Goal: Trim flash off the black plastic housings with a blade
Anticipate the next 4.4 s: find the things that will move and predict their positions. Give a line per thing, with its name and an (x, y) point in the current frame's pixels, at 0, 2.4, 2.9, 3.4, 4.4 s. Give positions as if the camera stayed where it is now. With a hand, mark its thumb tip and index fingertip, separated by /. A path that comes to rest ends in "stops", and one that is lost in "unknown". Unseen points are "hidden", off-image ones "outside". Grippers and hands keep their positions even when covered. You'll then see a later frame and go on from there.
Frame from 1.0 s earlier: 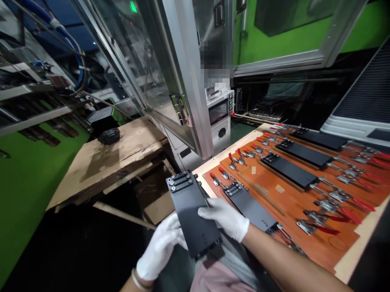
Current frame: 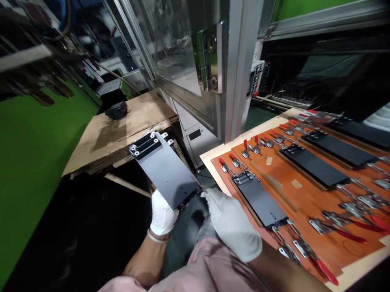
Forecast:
black plastic housing: (166, 171) (160, 166) (157, 167) (154, 169) (151, 176)
thin metal trimming blade: (201, 191) hidden (197, 182) (184, 209) (198, 178)
left hand: (182, 187)/(184, 182) (176, 179)/(181, 180) unknown

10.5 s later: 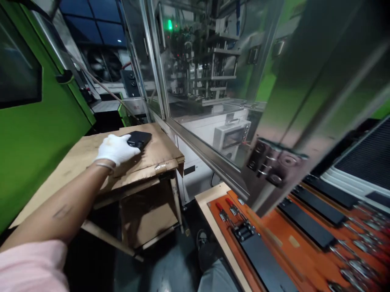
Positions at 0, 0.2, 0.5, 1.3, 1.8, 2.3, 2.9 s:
black plastic housing: (138, 141) (192, 176) (284, 277) hidden hidden hidden hidden
left hand: (140, 145)/(129, 138) (185, 198)/(184, 176) outside/(301, 266) unknown

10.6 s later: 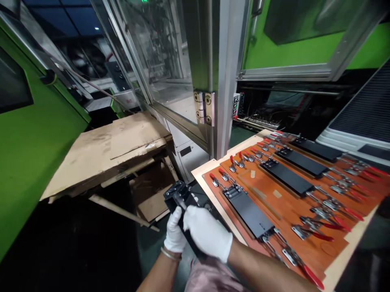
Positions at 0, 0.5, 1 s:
black plastic housing: (180, 203) (185, 217) (175, 204)
thin metal trimming blade: (180, 204) (205, 202) hidden
left hand: (181, 208)/(185, 208) (165, 196)/(180, 191) (149, 192)/(170, 176)
right hand: (192, 219)/(188, 228) (213, 212)/(205, 219) unknown

